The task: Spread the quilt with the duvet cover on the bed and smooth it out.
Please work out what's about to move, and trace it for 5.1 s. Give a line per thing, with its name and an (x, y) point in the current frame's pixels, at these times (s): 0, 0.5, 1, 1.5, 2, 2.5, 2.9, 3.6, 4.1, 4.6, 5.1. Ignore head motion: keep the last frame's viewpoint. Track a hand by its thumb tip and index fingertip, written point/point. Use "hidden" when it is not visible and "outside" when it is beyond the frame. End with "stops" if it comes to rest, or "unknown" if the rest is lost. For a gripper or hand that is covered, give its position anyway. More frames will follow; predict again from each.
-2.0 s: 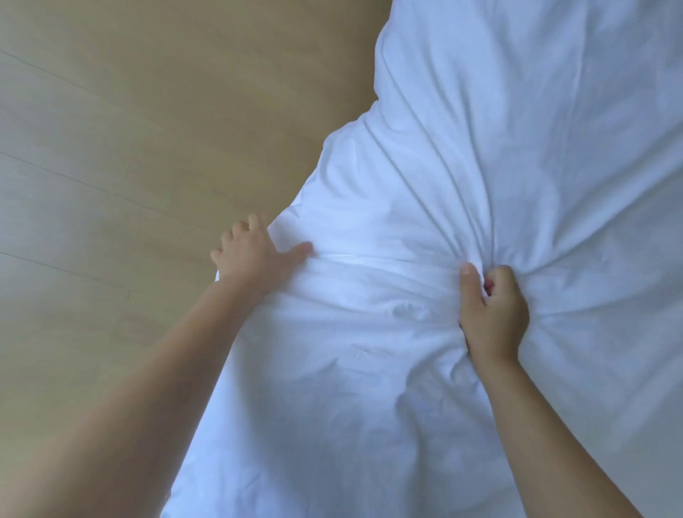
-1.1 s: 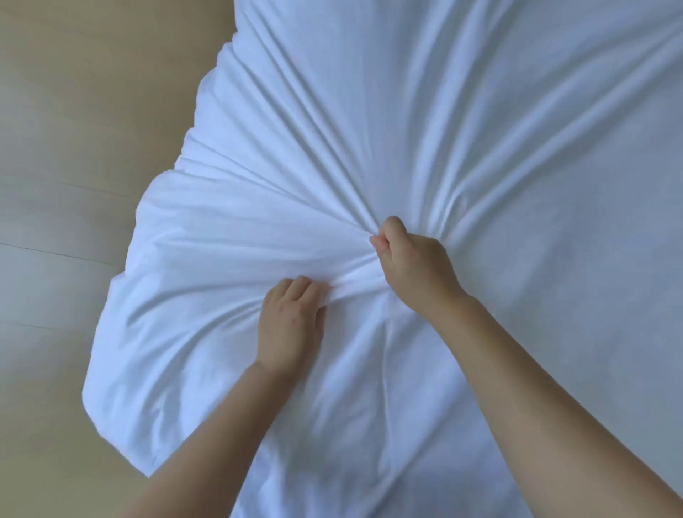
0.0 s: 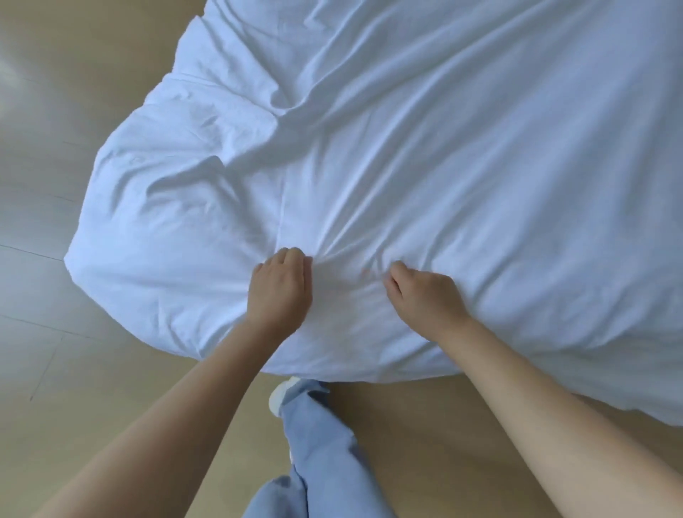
white quilt in duvet cover: (416, 171) (550, 217) outside outside outside outside outside outside outside outside outside
left hand: (308, 255)/(301, 278) (516, 373)/(508, 324) (647, 333)/outside (637, 263)/(625, 213) outside outside outside outside outside outside outside
right hand: (389, 275)/(400, 283) (546, 362)/(548, 333) (662, 354)/outside outside/(675, 278) outside outside outside outside outside outside outside

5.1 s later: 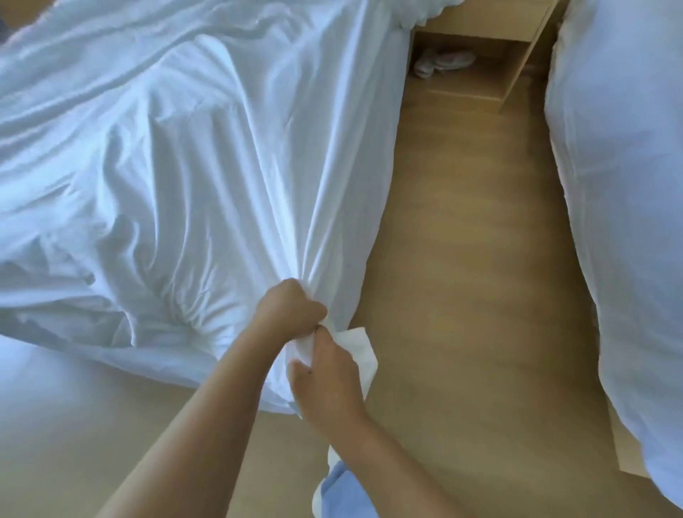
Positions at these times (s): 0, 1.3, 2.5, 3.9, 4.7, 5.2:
white quilt in duvet cover: (203, 160) (283, 143) outside outside outside outside
left hand: (319, 309)/(306, 309) (431, 244)/(419, 250) outside outside outside outside
right hand: (295, 349)/(296, 326) (446, 267)/(460, 272) outside outside outside outside

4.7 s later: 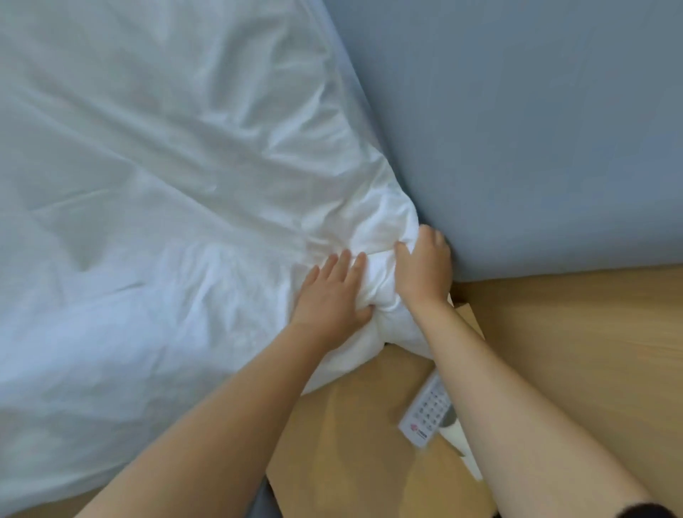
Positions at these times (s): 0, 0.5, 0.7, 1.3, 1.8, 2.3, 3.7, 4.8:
white quilt in duvet cover: (171, 214) (33, 236) outside outside outside outside outside outside
left hand: (369, 299)/(361, 247) (61, 398)/(61, 366) outside outside outside outside outside outside
right hand: (402, 239)/(416, 235) (95, 401)/(114, 335) outside outside outside outside outside (13, 501)/(51, 479)

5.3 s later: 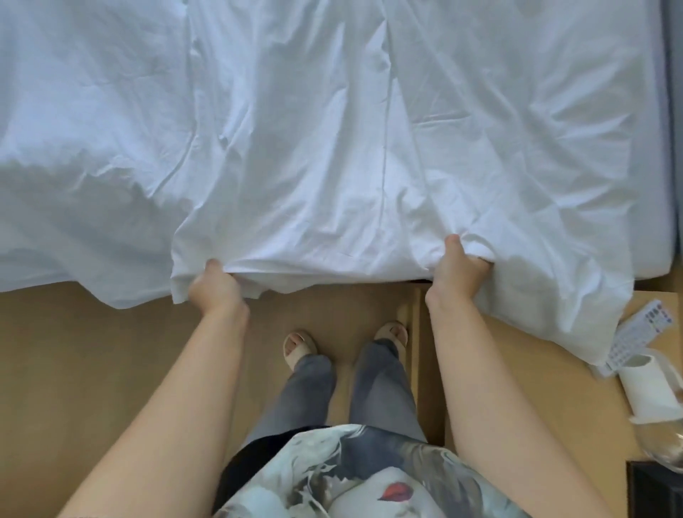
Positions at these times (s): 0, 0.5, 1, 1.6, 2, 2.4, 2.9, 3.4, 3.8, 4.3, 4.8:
white quilt in duvet cover: (320, 150) (361, 150) (419, 135) (464, 132) (451, 137) (376, 135) (248, 135) (165, 120) (103, 94) (71, 87) (80, 99)
left hand: (221, 264)/(225, 260) (385, 231)/(394, 239) (479, 292)/(495, 215) (475, 278)/(477, 265) (477, 253)/(481, 256) (356, 229)/(355, 216) (207, 203)/(226, 232) (126, 206)/(122, 234) outside (89, 226)/(98, 218) (82, 203)/(67, 199)
right hand: (448, 235)/(461, 228) (488, 241)/(459, 251) (636, 219)/(629, 216) (584, 276)/(577, 289) (474, 277)/(496, 225) (411, 248)/(404, 229) (238, 236)/(274, 184) (142, 234)/(165, 209) (87, 193)/(69, 190) outside (91, 201)/(113, 173)

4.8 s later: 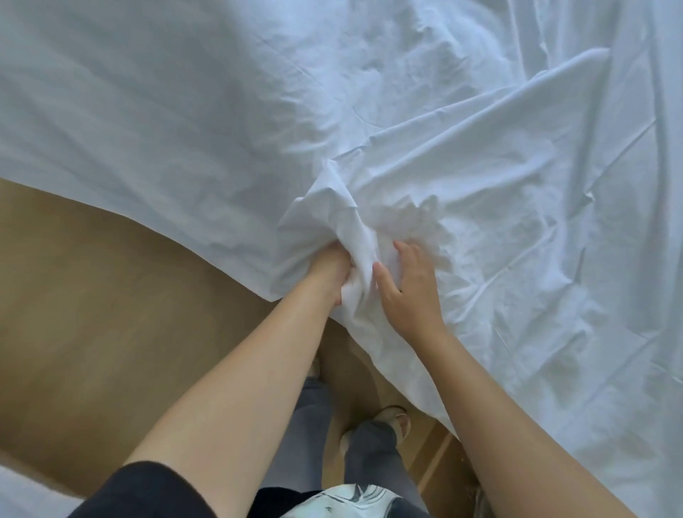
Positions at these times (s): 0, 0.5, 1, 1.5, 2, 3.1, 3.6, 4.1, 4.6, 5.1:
white quilt in duvet cover: (438, 182) (441, 189) (509, 215) (550, 188) (552, 182) (513, 204) (460, 226) (438, 238) (442, 234) (457, 235)
left hand: (348, 245)/(354, 246) (321, 236)/(328, 229) (409, 261)/(411, 266) (395, 225)/(415, 257) (380, 235)/(377, 228) (344, 311)/(371, 325) (364, 315)/(379, 315) (332, 295)/(366, 291) (314, 302)/(340, 321) (383, 276)/(384, 292)
right hand: (375, 262)/(394, 239) (368, 321)/(400, 253) (447, 315)/(441, 323) (480, 258)/(507, 295) (430, 301)/(452, 268) (423, 312)/(414, 308) (379, 334)/(379, 314) (366, 316)/(383, 280) (383, 298)/(399, 317) (372, 311)/(392, 331)

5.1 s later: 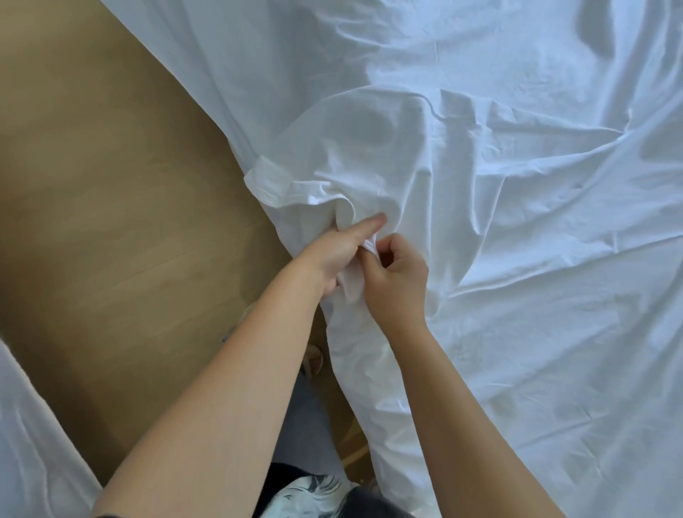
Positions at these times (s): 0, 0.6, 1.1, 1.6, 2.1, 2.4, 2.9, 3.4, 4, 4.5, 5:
white quilt in duvet cover: (480, 203) (521, 175) (512, 153) (431, 24) outside outside outside outside outside outside outside
left hand: (390, 214)/(381, 240) (401, 191)/(400, 189) (358, 215)/(353, 202) (324, 139)/(316, 158) outside outside (345, 43)/(350, 54) outside (280, 3)/outside (248, 5)/(268, 4) outside
right hand: (363, 242)/(374, 263) (426, 200)/(445, 221) (434, 234)/(437, 232) (360, 138)/(365, 134) (340, 134)/(346, 124) (333, 125)/(341, 127) (379, 47)/(380, 70) outside/(396, 20) outside/(367, 12) outside outside

